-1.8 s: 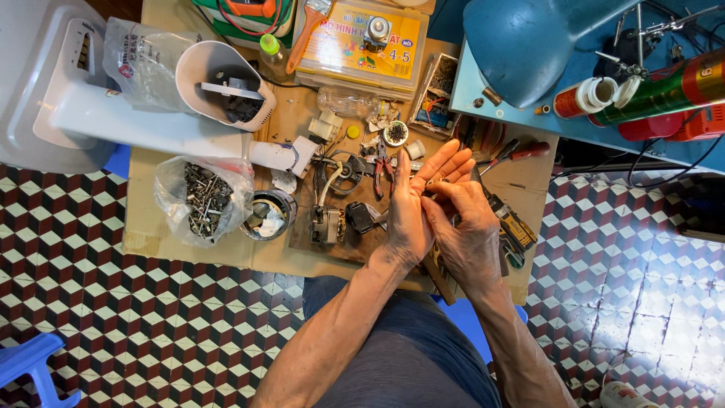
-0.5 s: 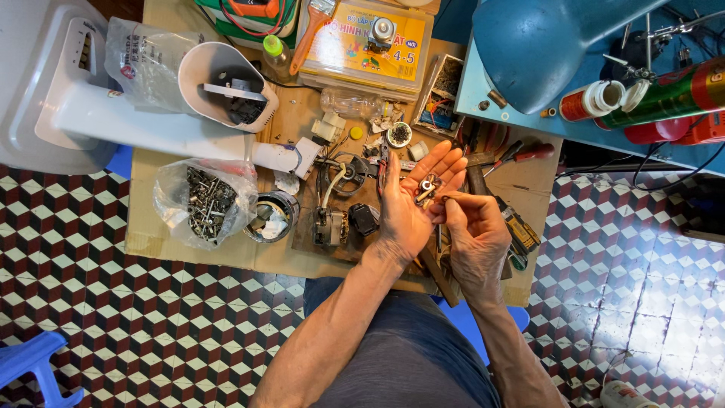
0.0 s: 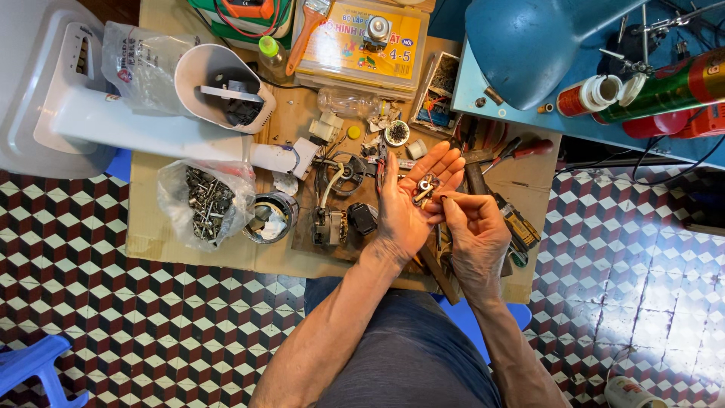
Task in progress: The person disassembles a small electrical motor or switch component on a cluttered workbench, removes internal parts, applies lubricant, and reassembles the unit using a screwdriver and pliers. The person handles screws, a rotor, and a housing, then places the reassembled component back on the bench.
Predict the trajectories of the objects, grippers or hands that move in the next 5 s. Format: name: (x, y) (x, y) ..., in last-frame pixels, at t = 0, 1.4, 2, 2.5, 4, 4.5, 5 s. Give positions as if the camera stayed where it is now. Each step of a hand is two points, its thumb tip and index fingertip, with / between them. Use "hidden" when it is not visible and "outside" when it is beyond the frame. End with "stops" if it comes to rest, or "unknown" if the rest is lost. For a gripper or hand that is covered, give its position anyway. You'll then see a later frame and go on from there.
handful of small metal washers and screws: (424, 189) (424, 196) (425, 197) (417, 205) (428, 205) (421, 204) hidden
small thin dark washer: (443, 197) hidden hidden hidden (455, 198) (454, 196) (468, 207)
left hand: (384, 150)/(445, 144) (394, 159)/(448, 157) (394, 156)/(447, 155) (393, 157)/(447, 158) (396, 163)/(449, 165) (391, 167)/(440, 167) (383, 175)/(390, 197)
right hand: (451, 203)/(450, 200) (437, 208)/(432, 189) (446, 181)/(448, 172) (424, 200)/(428, 187) (463, 198)/(459, 185) (464, 196)/(457, 191) (476, 204)/(475, 202)

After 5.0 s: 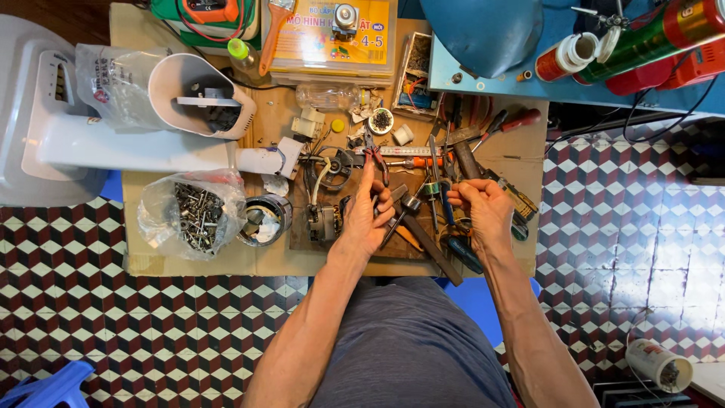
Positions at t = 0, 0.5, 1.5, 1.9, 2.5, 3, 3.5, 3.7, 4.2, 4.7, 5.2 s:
motor rotor with steel shaft: (410, 204) (410, 204) (410, 199) (409, 192) (401, 179) (400, 162) (409, 150) (407, 137) stops
small thin dark washer: (457, 187) (443, 186) hidden hidden (429, 154) (427, 144) hidden hidden hidden hidden hidden
left hand: (365, 166)/(376, 187) (395, 204)/(395, 205) (414, 206)/(398, 195) (417, 196)/(400, 187) (407, 191)/(393, 172) (405, 176)/(394, 147) (414, 167)/(405, 143) (413, 149)/(403, 125) (409, 158)/(397, 132) stops
right hand: (464, 183)/(462, 181) (443, 184)/(444, 184) (425, 201)/(427, 203) (422, 192)/(424, 196) (435, 156)/(432, 147) (432, 147)/(430, 140) (420, 146)/(419, 145) (454, 133)/(456, 127) (504, 75)/(528, 60) (503, 72)/(513, 71) (494, 102)/(497, 97)

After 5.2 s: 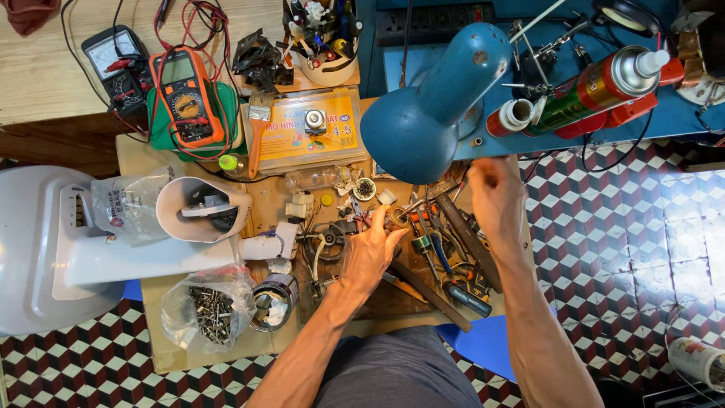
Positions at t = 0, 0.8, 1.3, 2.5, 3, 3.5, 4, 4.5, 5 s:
left hand: (403, 230)/(385, 207) (406, 245)/(393, 214) (405, 244)/(392, 211) (406, 242)/(395, 208) (407, 241)/(395, 208) (395, 231)/(381, 205) stops
right hand: (467, 171)/(469, 165) (410, 232)/(412, 218) (411, 232)/(413, 222) (414, 231)/(417, 216) (414, 228)/(415, 221) (467, 154)/(483, 140) (464, 142)/(477, 135) (490, 143)/(492, 131) (492, 116)/(492, 106)

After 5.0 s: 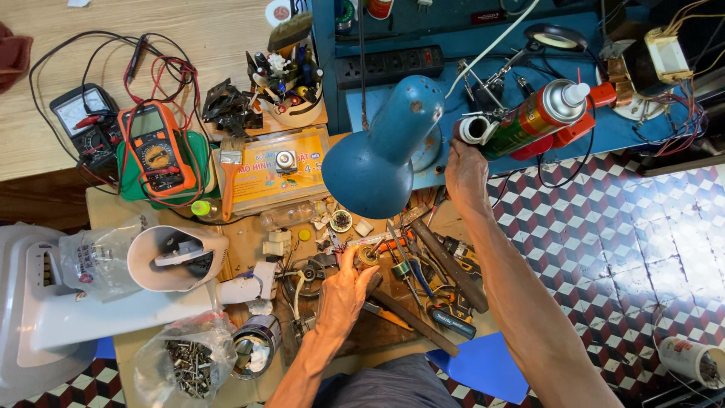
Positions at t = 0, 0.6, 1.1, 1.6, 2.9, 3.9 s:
right hand: (453, 148)/(452, 138) (448, 193)/(449, 169) (454, 174)/(452, 170) (442, 166)/(440, 163) (434, 172)/(436, 169) (412, 240)/(409, 237)

